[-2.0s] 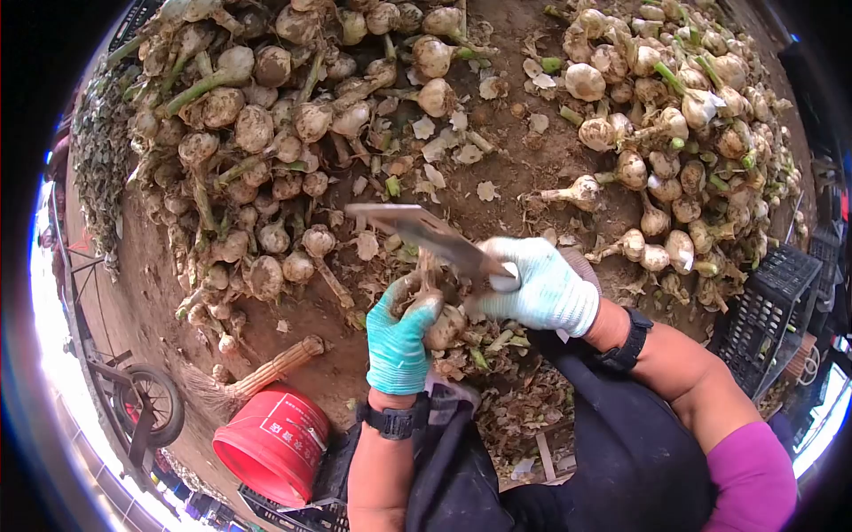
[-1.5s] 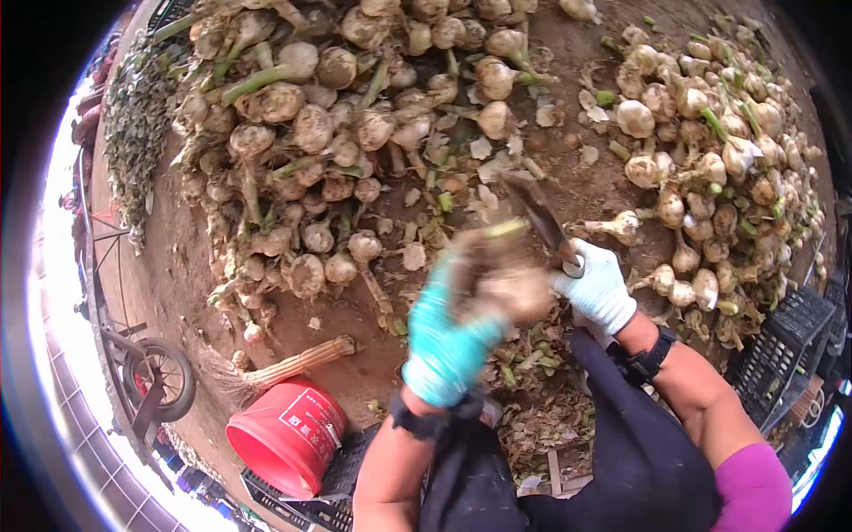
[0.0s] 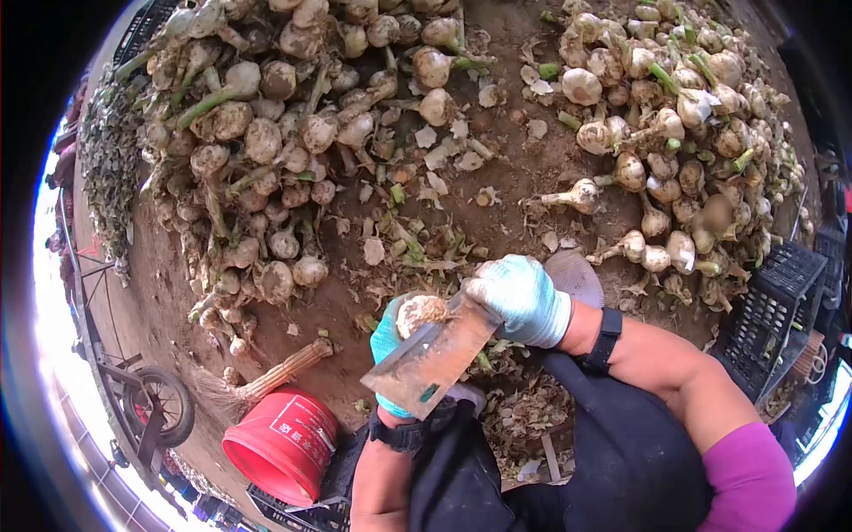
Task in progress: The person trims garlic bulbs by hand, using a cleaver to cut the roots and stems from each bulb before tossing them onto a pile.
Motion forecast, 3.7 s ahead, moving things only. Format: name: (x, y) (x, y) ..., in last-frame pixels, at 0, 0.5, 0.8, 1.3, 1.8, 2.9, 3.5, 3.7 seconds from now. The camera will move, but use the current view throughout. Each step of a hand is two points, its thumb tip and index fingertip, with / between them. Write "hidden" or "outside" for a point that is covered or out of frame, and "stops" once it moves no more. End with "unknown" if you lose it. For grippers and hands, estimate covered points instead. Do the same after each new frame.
steel cleaver: (433, 356) (442, 200) (410, 275) (473, 185) (441, 197) (469, 210) (428, 245) (407, 336)
garlic bulb with long stem: (421, 315) (438, 292) (416, 327) (565, 161) hidden hidden hidden hidden
large muddy garlic bulb: (276, 281) (276, 281) (276, 281) (276, 281) (288, 270) (470, 379) (447, 341) hidden
left hand: (435, 323)/(425, 296) (455, 315)/(399, 263) (416, 312)/(417, 292) (375, 310)/(325, 245) (302, 278)/(276, 268) (476, 372)/(459, 309) (424, 319)/(425, 287) (409, 298)/(414, 289)
right hand: (476, 308)/(473, 293) (449, 298)/(448, 271) (461, 297)/(454, 262) (484, 251)/(496, 232) (459, 258)/(467, 237) (508, 251)/(511, 245) (468, 325)/(452, 288) (477, 305)/(454, 279)

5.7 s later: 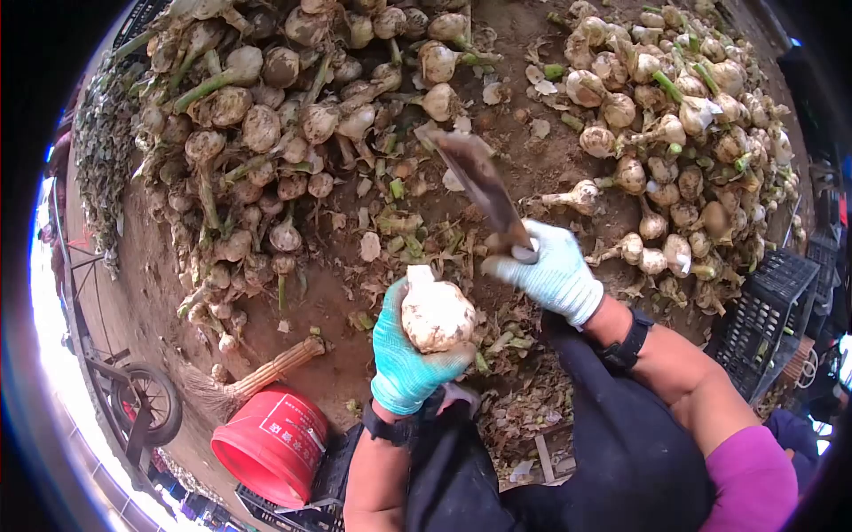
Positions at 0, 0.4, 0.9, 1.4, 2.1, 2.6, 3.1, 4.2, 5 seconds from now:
steel cleaver: (482, 189) (433, 235) (474, 179) (453, 165) (484, 216) (448, 192) (413, 354) (385, 192) (471, 203)
garlic bulb with green stem: (437, 315) (447, 327) (544, 258) hidden hidden hidden hidden hidden hidden
white garlic bulb with stem: (285, 237) (285, 237) (285, 237) (302, 230) (406, 316) (435, 288) (416, 294) hidden hidden
small garlic bulb: (321, 185) (321, 185) (321, 185) (321, 185) (321, 185) (321, 185) (321, 185) (321, 185) (319, 243)
left hand: (463, 335)/(436, 279) (420, 303)/(421, 277) (423, 301)/(400, 238) (320, 242)/(292, 224) (404, 314)/(395, 289) (449, 312)/(407, 254) (415, 285)/(413, 265) (410, 271)/(381, 241) (335, 257)/(310, 242)
right hand: (492, 260)/(495, 255) (464, 317)/(455, 279) (486, 245)/(496, 230) (472, 236)/(478, 219) (505, 266)/(508, 253) (456, 287)/(460, 281) (484, 312)/(467, 289) (424, 224)/(432, 201) (474, 270)/(474, 252)

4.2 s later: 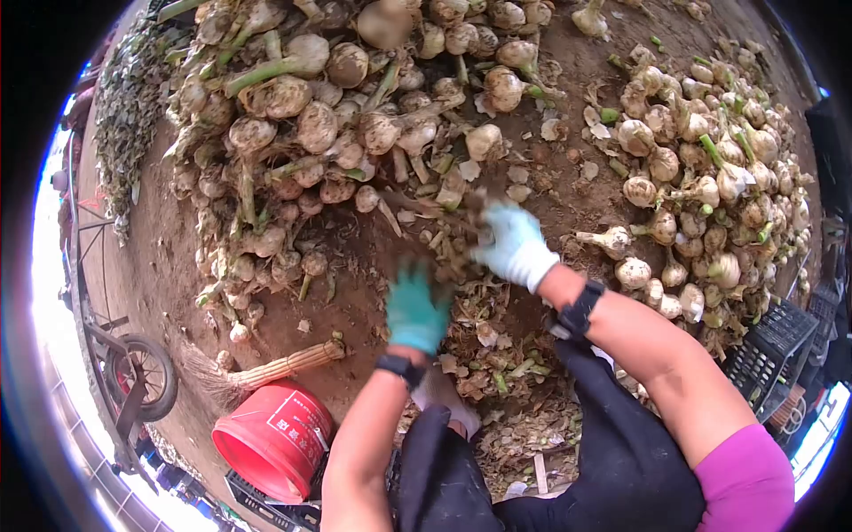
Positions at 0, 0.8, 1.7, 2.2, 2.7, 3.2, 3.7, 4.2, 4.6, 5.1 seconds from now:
steel cleaver: (437, 213) (522, 238) (505, 233) (501, 228) (514, 242) (523, 249) (431, 390) (546, 224) (478, 296) (531, 218)
small garlic bulb: (366, 198) (358, 255) hidden hidden hidden hidden hidden hidden hidden hidden
garlic bulb with long pale stem: hidden hidden hidden (280, 291) (432, 312) (432, 312) hidden hidden hidden hidden
muddy garlic bulb with stem: hidden hidden hidden (253, 266) (374, 298) (381, 278) (463, 324) (478, 361) (473, 379) (507, 338)
left hand: (449, 292)/(422, 259) (376, 269)/(350, 250) (259, 317)/(230, 307) (262, 284)/(268, 282) (374, 329)/(347, 292) (398, 296)/(365, 261) (468, 324)/(454, 290) (504, 393)/(474, 318) (454, 346)/(462, 316) (456, 349)/(453, 301)
right hand: (472, 251)/(481, 229) (516, 303)/(516, 285) (505, 293)/(508, 276) (502, 294)/(505, 281) (506, 314)/(507, 290) (523, 322)/(523, 301) (510, 356)/(506, 339) (529, 312)/(533, 303) (500, 364)/(496, 325) (536, 286)/(547, 268)

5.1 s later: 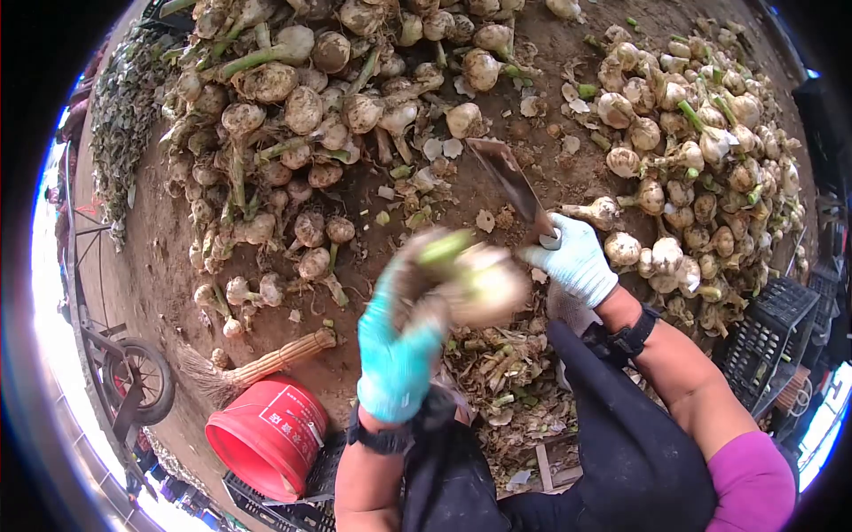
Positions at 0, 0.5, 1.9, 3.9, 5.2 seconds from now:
steel cleaver: (513, 186) (485, 219) (427, 257) (471, 211) (471, 188)
small garlic bulb with green stem: (339, 229) (339, 229) (339, 229) (339, 229) (357, 235)
garlic bulb with long pale stem: hidden (433, 296) (435, 323) hidden hidden
garlic bulb with stem: (314, 263) (314, 263) (314, 263) (432, 352) hidden
left hand: (433, 299)/(430, 253) (445, 305)/(421, 295) (421, 307)/(415, 278) (436, 348)/(441, 314) (379, 237)/(333, 234)
right hand: (521, 254)/(533, 237) (513, 286)/(526, 270) (456, 330)/(449, 293) (483, 270)/(486, 270) (491, 243)/(500, 227)

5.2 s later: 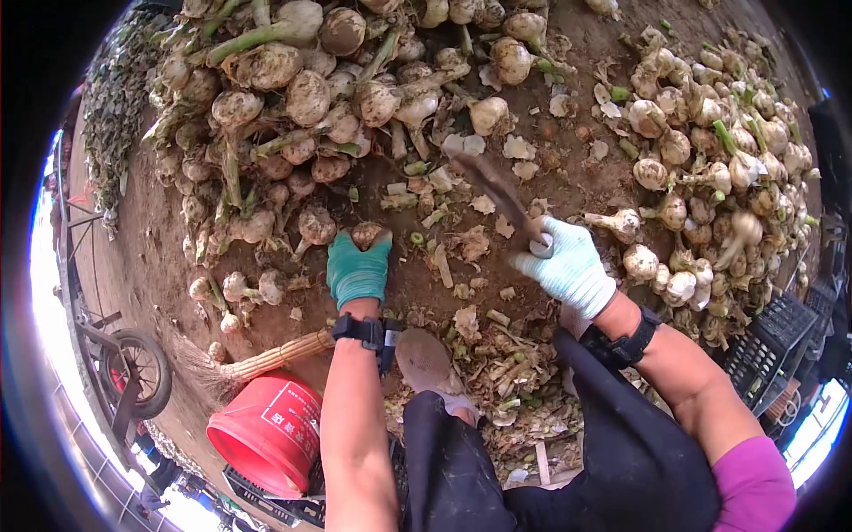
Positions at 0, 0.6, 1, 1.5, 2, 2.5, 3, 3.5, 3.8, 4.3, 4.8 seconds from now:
steel cleaver: (497, 196) (428, 389) (479, 229) (417, 311) (499, 190) (402, 316) (474, 248) (451, 261) (464, 274) (510, 200) (420, 293)
small garlic bulb with green stem: (366, 235) (444, 320) (449, 334) (606, 294) (743, 244) hidden hidden hidden hidden hidden hidden
muddy garlic bulb with dry stem: (315, 225) (315, 225) (315, 225) (315, 225) (315, 225) (416, 269) (478, 379) (456, 349) (418, 342) hidden hidden
papery white garlic bulb: (273, 285) (273, 285) (273, 285) (273, 285) (273, 285) (273, 285) (273, 285) (273, 285) (273, 285) (270, 286) (362, 296)
left hand: (390, 239)/(339, 233) (459, 337)/(449, 305) (492, 373)/(451, 307) (433, 325)/(437, 311) (382, 266)/(334, 224) (396, 282)/(389, 248) (490, 381)/(480, 341) (435, 331)/(426, 296) (426, 339)/(415, 318) (289, 278)/(276, 301) (383, 314)/(354, 282)
right hand: (516, 258)/(525, 239) (507, 349)/(498, 335) (488, 324)/(492, 303) (484, 322)/(481, 300) (508, 258)/(519, 243) (488, 301)/(483, 287) (528, 286)/(529, 273) (487, 353)/(476, 320) (520, 286)/(519, 273) (517, 269)/(527, 249) (499, 300)/(487, 280)

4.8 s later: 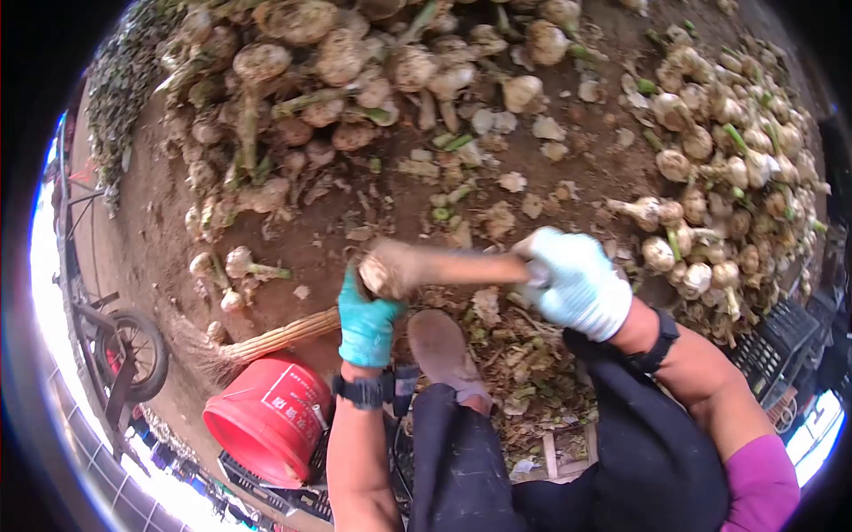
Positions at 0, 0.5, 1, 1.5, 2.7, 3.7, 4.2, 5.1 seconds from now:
steel cleaver: (450, 267) (469, 365) (532, 202) (459, 324) (579, 201) (588, 176) (547, 218) (570, 191)
papery white garlic bulb: (379, 273) (463, 312) (505, 327) hidden hidden hidden hidden hidden
large white garlic bulb: hidden hidden hidden hidden (475, 239) (570, 184) (605, 165) (605, 165)
garlic bulb with dry stem: hidden hidden hidden hidden hidden (527, 224) (492, 306) (536, 282)
left hand: (401, 292)/(370, 258) (442, 300)/(460, 284) (541, 367)/(486, 275) (476, 320)/(475, 300) (431, 252)/(457, 223) (557, 225)/(541, 191) (501, 292)/(492, 262) (535, 319)/(513, 243)
right hand: (532, 277)/(521, 255) (537, 326)/(531, 311) (532, 301)/(526, 287) (532, 308)/(528, 290) (568, 233)/(583, 213) (599, 241)/(616, 214) (574, 283)/(584, 256) (568, 287)/(562, 283)

